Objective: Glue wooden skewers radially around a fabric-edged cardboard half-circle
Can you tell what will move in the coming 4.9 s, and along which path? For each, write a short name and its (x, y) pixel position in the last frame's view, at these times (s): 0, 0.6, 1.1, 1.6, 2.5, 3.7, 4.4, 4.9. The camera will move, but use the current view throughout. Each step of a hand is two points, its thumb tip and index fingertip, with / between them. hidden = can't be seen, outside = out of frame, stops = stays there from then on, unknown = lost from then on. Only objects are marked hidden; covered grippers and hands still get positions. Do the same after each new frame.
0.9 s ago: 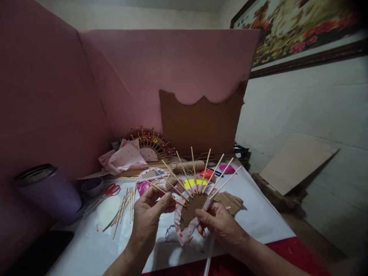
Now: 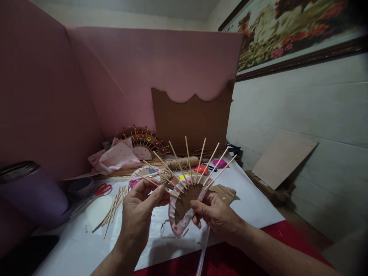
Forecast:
fabric-edged cardboard half-circle with skewers: (187, 204) (186, 204) (186, 204) (187, 203) (186, 204) (186, 203) (187, 204) (194, 192)
wooden skewer: (158, 186) (158, 187) (157, 187) (157, 185) (155, 189) (157, 183) (153, 186) (171, 170)
left hand: (165, 186)/(161, 188) (165, 187)/(161, 189) (165, 187)/(161, 189) (166, 187)/(162, 187) (163, 188)/(159, 191) (166, 189)/(170, 192) (179, 198)/(175, 198) (102, 170)/(106, 172)
right hand: (191, 202)/(193, 213) (191, 203)/(194, 215) (191, 202)/(194, 214) (192, 202)/(191, 211) (190, 203)/(191, 212) (191, 202)/(190, 211) (189, 206)/(187, 212) (196, 194)/(199, 202)

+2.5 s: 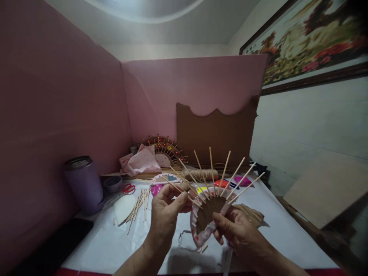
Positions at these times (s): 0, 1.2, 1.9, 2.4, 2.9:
fabric-edged cardboard half-circle with skewers: (209, 213) (209, 212) (211, 213) (217, 203) (216, 205)
wooden skewer: (181, 192) (183, 187) (178, 190) (195, 178) (192, 180)
left hand: (189, 192)/(184, 195) (191, 194)/(195, 198) (203, 205)/(198, 204) (142, 167)/(143, 170) unknown
right hand: (214, 213)/(213, 223) (214, 211)/(213, 221) (213, 215)/(210, 222) (220, 205)/(223, 214) (220, 208)/(223, 219)

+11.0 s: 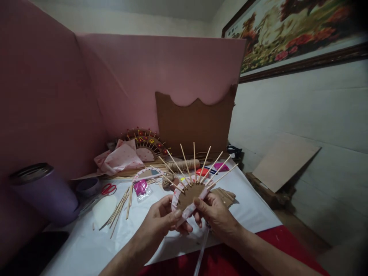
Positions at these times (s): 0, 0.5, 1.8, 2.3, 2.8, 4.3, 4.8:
fabric-edged cardboard half-circle with skewers: (190, 198) (170, 186) (178, 199) (176, 198) (177, 198) (178, 204) (181, 206)
floral hot glue gun: (213, 227) (213, 227) (204, 205) (198, 202) (198, 203) (195, 203) (198, 199)
wooden skewer: (168, 179) (147, 173) (162, 176) (160, 177) (161, 176) (163, 174) hidden
left hand: (185, 209)/(190, 205) (167, 195)/(170, 194) (176, 207)/(181, 207) (178, 212)/(181, 208) (179, 216)/(181, 209) (181, 217)/(183, 209) (180, 215)/(183, 205)
right hand: (195, 198)/(194, 211) (206, 180)/(203, 188) (199, 216)/(195, 223) (193, 213)/(181, 207) (194, 214)/(187, 222) (190, 215)/(190, 229) (193, 209)/(199, 224)

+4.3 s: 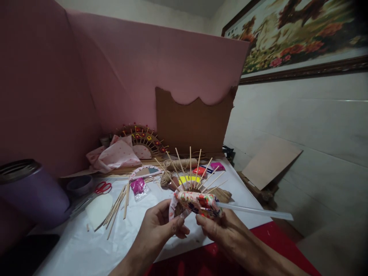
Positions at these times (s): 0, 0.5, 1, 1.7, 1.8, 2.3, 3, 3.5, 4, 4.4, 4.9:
fabric-edged cardboard half-circle with skewers: (183, 204) (185, 206) (185, 204) (185, 203) (185, 203) (185, 203) (185, 200) (162, 180) (177, 186) (182, 189) (201, 186)
floral hot glue gun: (200, 203) (202, 199) (209, 198) (209, 198) (209, 198) (208, 197) (218, 192) (213, 207) (212, 209) (211, 211) (209, 215)
wooden skewer: (167, 174) hidden hidden hidden hidden hidden hidden hidden (165, 161) (168, 166) (185, 167)
left hand: (186, 217)/(187, 209) (186, 215)/(187, 205) (179, 205)/(181, 202) (178, 205)/(181, 203) (178, 205)/(181, 202) (178, 205)/(181, 202) (173, 200)/(173, 202) (151, 190)/(148, 190) (169, 198)/(162, 196) (175, 203)/(173, 199) (130, 192)/(129, 197)
right hand: (198, 216)/(198, 230) (200, 210)/(205, 224) (206, 207)/(206, 219) (206, 206)/(202, 215) unknown

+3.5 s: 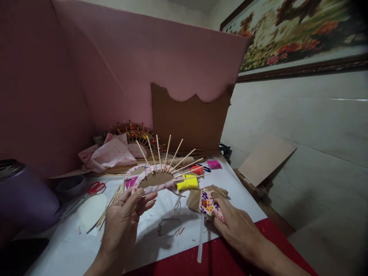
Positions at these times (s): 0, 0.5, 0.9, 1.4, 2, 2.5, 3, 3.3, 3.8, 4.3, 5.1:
fabric-edged cardboard half-circle with skewers: (156, 179) (173, 186) (178, 188) (197, 186) (196, 190) (193, 196) (192, 204) (190, 206) (189, 206) stops
floral hot glue gun: (209, 206) (208, 209) (206, 211) (204, 215) (204, 215) hidden hidden hidden hidden hidden hidden
wooden skewer: hidden (160, 160) (163, 166) (181, 166) (178, 169) (173, 176) (169, 181) (166, 187) (165, 188) stops
wooden skewer: hidden hidden hidden hidden hidden (151, 183) (161, 193) (162, 196) stops
left hand: (145, 191)/(142, 191) (163, 199)/(157, 197) (170, 203)/(168, 199) (124, 193)/(122, 198) (119, 199)/(117, 205) (159, 186)/(154, 186) (165, 191)/(162, 195) (166, 192)/(165, 196) (169, 194)/(169, 197) (168, 194)/(164, 199) (167, 195)/(166, 199)
right hand: (217, 213)/(210, 202) (188, 206)/(185, 204) (185, 189)/(186, 203) (202, 184)/(206, 191) (201, 186)/(206, 196) (198, 192)/(199, 209) (196, 198)/(197, 217) (194, 201)/(196, 220) (193, 201)/(195, 222) stops

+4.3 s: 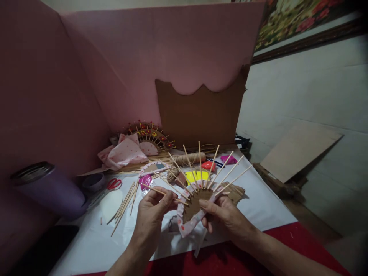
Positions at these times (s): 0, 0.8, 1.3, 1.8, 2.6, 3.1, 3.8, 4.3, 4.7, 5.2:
left hand: (173, 193)/(170, 197) (173, 194)/(171, 197) (172, 195)/(170, 198) (171, 196)/(169, 202) (171, 196)/(170, 195) (172, 197)/(169, 193) (176, 195)/(176, 192) (186, 204)/(181, 198) (186, 205)/(180, 198) (181, 198)/(183, 198)
right hand: (199, 200)/(201, 221) (200, 201)/(202, 223) (200, 203)/(202, 221) (199, 204)/(199, 218) (199, 203)/(194, 209) (200, 203)/(195, 210) (200, 201)/(201, 220) (199, 203)/(201, 225) stops

